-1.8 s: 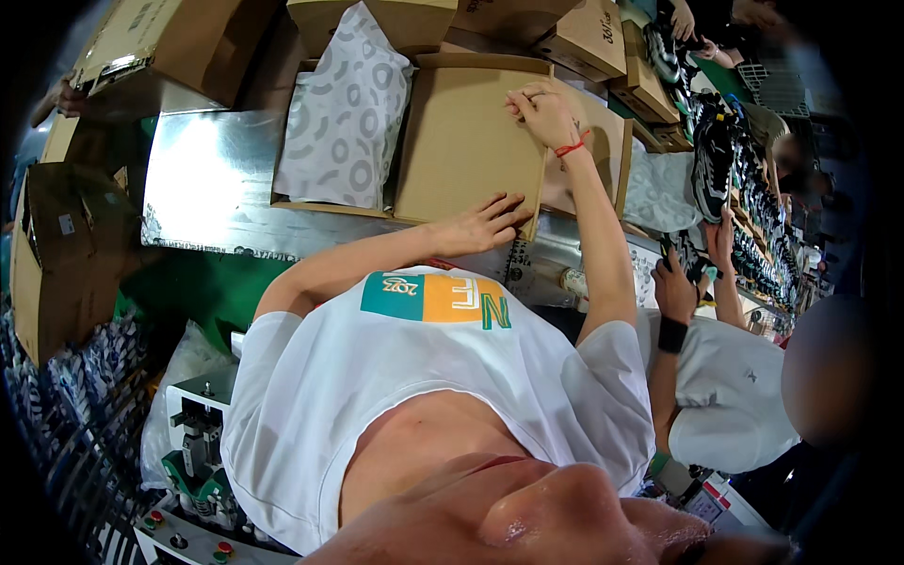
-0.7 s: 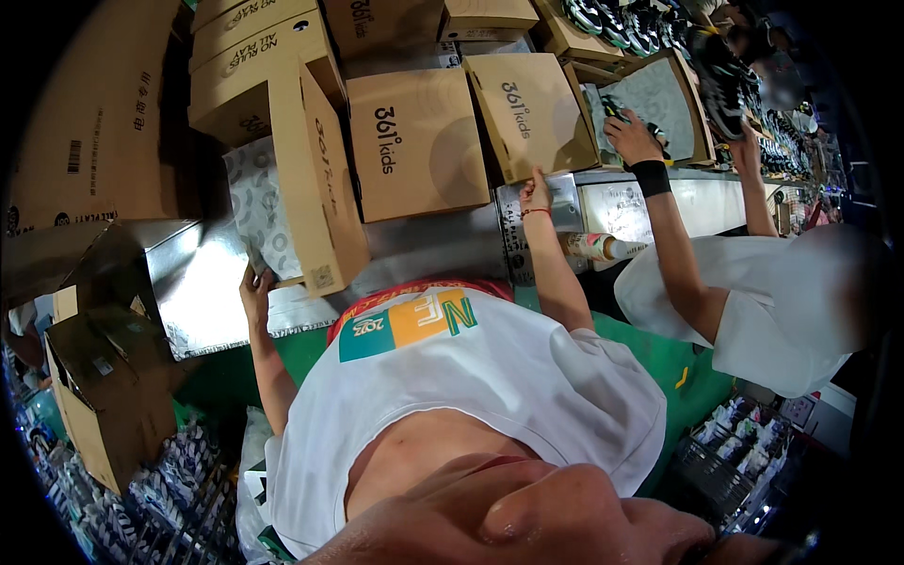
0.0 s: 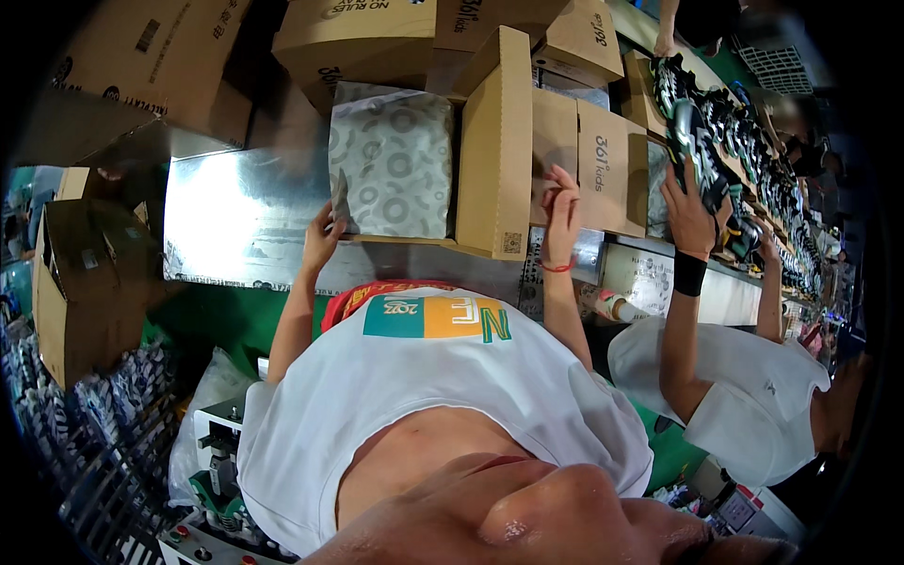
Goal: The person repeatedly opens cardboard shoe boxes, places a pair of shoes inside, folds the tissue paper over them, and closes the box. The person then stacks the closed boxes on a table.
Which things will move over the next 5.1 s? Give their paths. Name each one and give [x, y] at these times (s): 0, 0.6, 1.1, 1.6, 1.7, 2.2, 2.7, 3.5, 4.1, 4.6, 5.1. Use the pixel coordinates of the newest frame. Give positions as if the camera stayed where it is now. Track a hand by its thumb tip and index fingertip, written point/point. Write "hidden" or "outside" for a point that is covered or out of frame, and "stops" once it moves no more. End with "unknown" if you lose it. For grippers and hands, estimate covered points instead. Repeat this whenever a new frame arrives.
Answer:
brown 361° kids shoe box: [431, 167] [418, 161] [432, 156] [401, 151] [395, 154] [431, 135] stops
brown 361° kids shoe box: [353, 49] [366, 38] [370, 15] [222, 66] [218, 75] [244, 162] [275, 165] [305, 181] [319, 184] [270, 170] [286, 175]
left hand: [344, 218]/[336, 200] [345, 52]/[346, 7] outside unknown
right hand: [560, 192]/[557, 172] [485, 190]/[486, 151] [495, 192]/[500, 159] [327, 188]/[331, 165] [313, 200]/[320, 179] [368, 155]/[373, 134] [429, 184]/[429, 170] [403, 82]/[406, 91] [407, 74]/[415, 74] [448, 171]/[445, 175] [530, 197]/[526, 206]

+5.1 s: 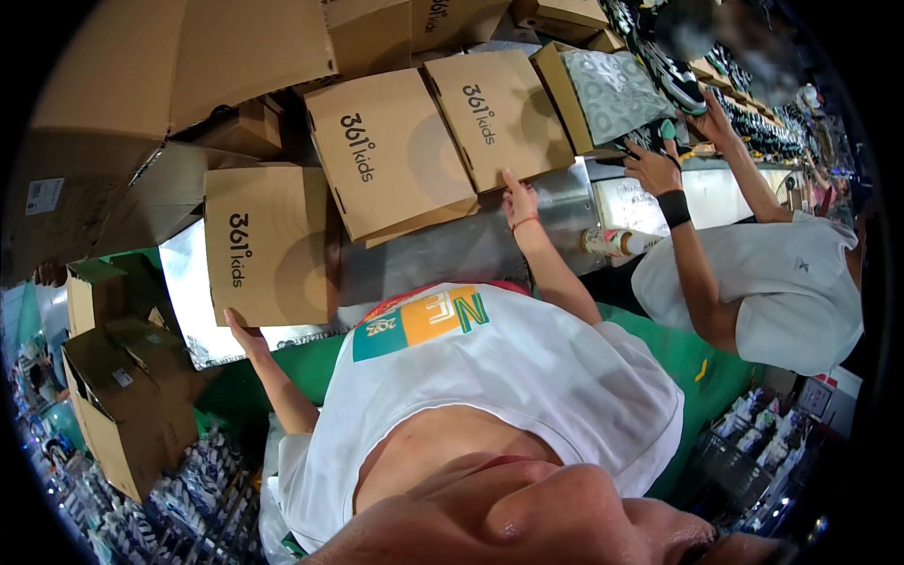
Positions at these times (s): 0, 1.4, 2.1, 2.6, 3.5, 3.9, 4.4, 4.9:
brown 361° kids shoe box: [268, 243] [362, 294] stops
brown 361° kids shoe box: hidden [303, 29] [341, 191] [389, 194] [484, 224] [376, 175] [349, 167] [413, 142]
left hand: [226, 310]/[231, 299] [284, 280]/[286, 276] [267, 244]/[262, 233] [334, 295]/[290, 207] [621, 253]/[636, 231] [301, 332]/[231, 303] [288, 255]/[285, 239] [340, 214]/[320, 192]
right hand: [511, 171]/[511, 180] [360, 7]/outside [391, 50]/[398, 28] [491, 131]/[473, 147] [596, 33]/[607, 34] [695, 132]/[667, 134] [553, 160]/[554, 166] [591, 166]/[590, 175]

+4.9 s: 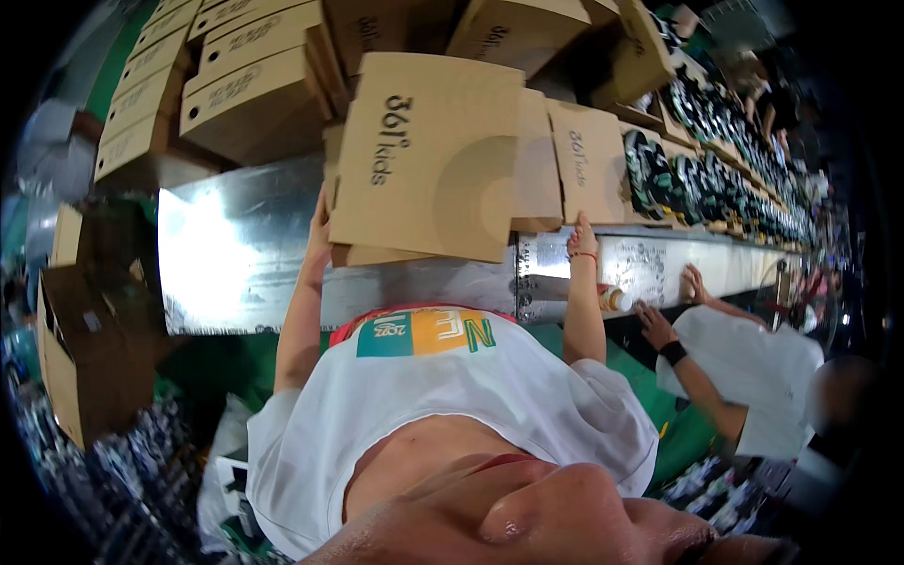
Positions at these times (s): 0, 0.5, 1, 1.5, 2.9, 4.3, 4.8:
brown 361° kids shoe box: [427, 155] [436, 155] [350, 199] [261, 231] [304, 208] hidden hidden
brown 361° kids shoe box: hidden [365, 30] [365, 30] [365, 30] [190, 135] [325, 233] [337, 218]
left hand: [345, 207]/[331, 183] [326, 166]/[320, 152] [259, 239]/[276, 216] [209, 272]/[223, 270] [248, 228]/[251, 229] [455, 305]/[468, 240] [459, 288]/[482, 243]
right hand: [583, 211]/[581, 220] [527, 181]/[515, 176] [443, 259]/[451, 212] [392, 236]/[390, 216] [233, 87]/[196, 59] [472, 46]/[455, 66] [459, 80]/[465, 84]

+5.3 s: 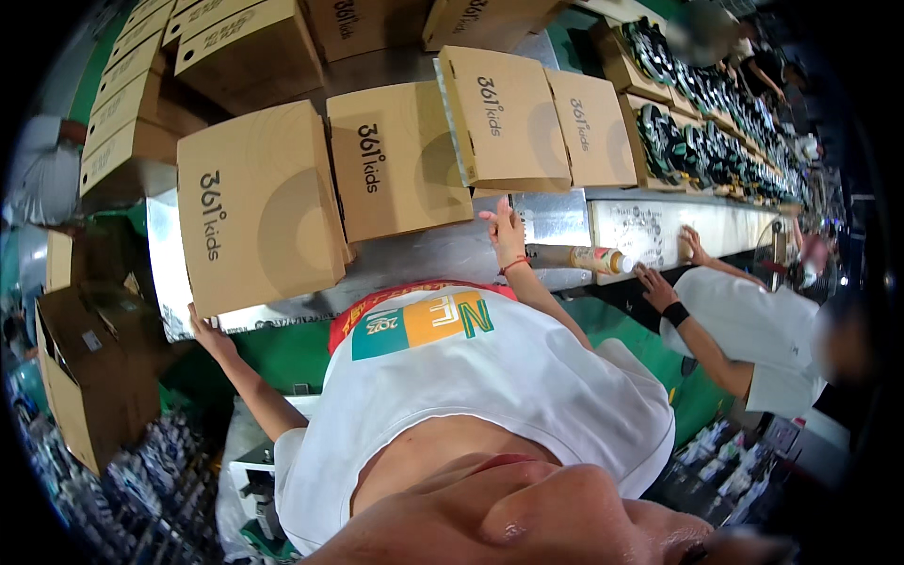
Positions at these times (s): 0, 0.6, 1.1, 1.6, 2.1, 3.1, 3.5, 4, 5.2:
brown 361° kids shoe box: [506, 120] [529, 113] [540, 109] [545, 117] [545, 117] [545, 117] hidden hidden [559, 115]
brown 361° kids shoe box: [263, 206] [291, 180] [324, 163] [326, 163] [329, 162] [386, 158] stops
brown 361° kids shoe box: outside outside outside outside outside [239, 185] [262, 240] [361, 160] [275, 156]
left hand: [194, 309]/[194, 302] [244, 237]/[252, 225] [270, 214]/[277, 203] [277, 210]/[285, 201] [251, 218]/[260, 211] [205, 247]/[184, 256] [451, 256]/[423, 235] [554, 270]/[568, 247] [234, 217]/[245, 205]
right hand: [505, 198]/[492, 210] [536, 168]/[537, 176] [557, 167]/[580, 168] outside outside [372, 54]/[362, 51] unknown

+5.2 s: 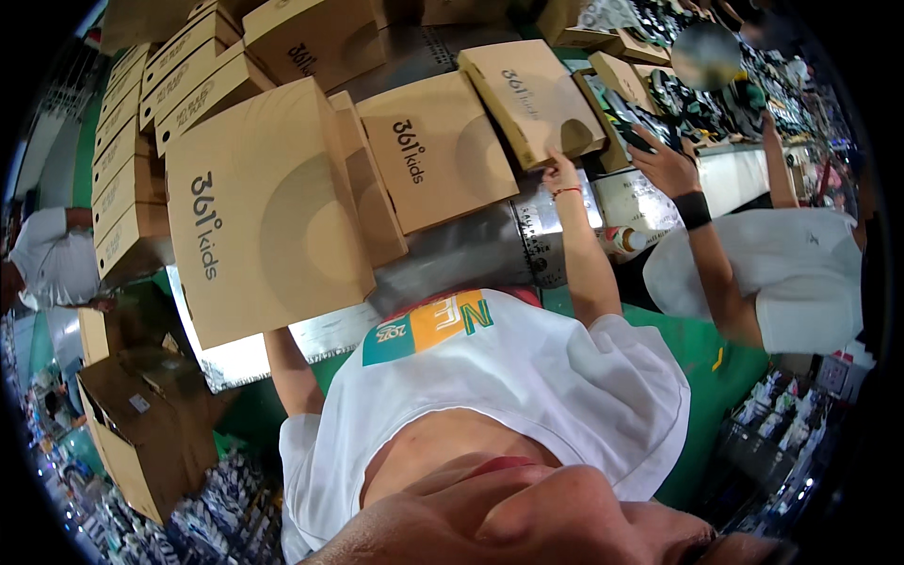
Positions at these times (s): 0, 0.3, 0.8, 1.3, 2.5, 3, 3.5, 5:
brown 361° kids shoe box: hidden hidden hidden hidden [273, 201] [251, 208] stops
brown 361° kids shoe box: [268, 212] [275, 205] [339, 159] [308, 201] [375, 155] stops
brown 361° kids shoe box: [318, 40] [318, 40] [318, 40] [318, 40] [318, 40] [318, 40] [311, 35] [259, 212]
left hand: [245, 275]/[254, 260] [257, 265]/[269, 250] [275, 203]/[290, 188] [217, 232]/[238, 208] [251, 243]/[221, 226] [314, 160]/[284, 121] [355, 186]/[324, 149] [363, 220]/[356, 206]
right hand: [549, 144]/[551, 150] [563, 155]/[563, 164] [492, 135]/[483, 137] [375, 194]/[378, 187] [381, 164]/[377, 150] [353, 107]/[341, 68] [338, 14]/outside [239, 66]/[258, 70]

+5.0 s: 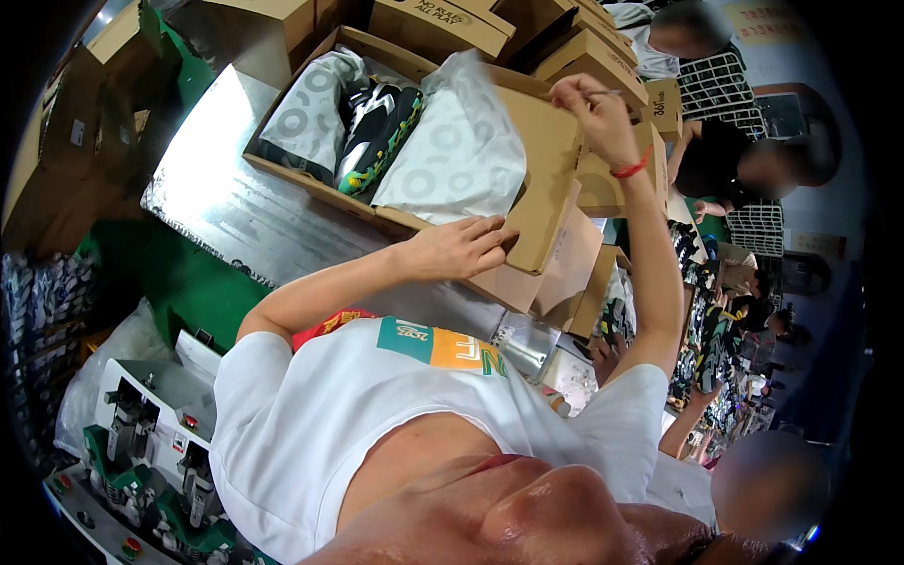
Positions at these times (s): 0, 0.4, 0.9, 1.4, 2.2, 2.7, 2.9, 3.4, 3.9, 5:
brown 361° kids shoe box: [417, 153] [419, 152] [342, 110] [324, 111] [362, 124] [379, 129] [389, 133] hidden hidden hidden
brown 361° kids shoe box: [621, 169] [621, 169] [621, 169] [621, 169] [628, 202] [678, 176] [664, 151] [398, 122] [456, 119] [413, 119]
left hand: [481, 257]/[490, 245] [478, 258]/[479, 251] [258, 148]/[204, 153] [263, 107]/[274, 111] [290, 111]/[303, 114] [306, 109]/[322, 113] [322, 115]/[340, 120] [258, 98]/[303, 105] [468, 153]/[486, 48] [459, 180]/[331, 88]
right hand: [573, 84]/[564, 96] [554, 119]/[559, 129] [613, 231]/[598, 233] [505, 317]/[491, 323] [628, 214]/[656, 221] [720, 193]/[752, 196] [764, 173]/[780, 168] [606, 131]/[593, 124] [706, 169]/[670, 156] [742, 257]/[727, 241]

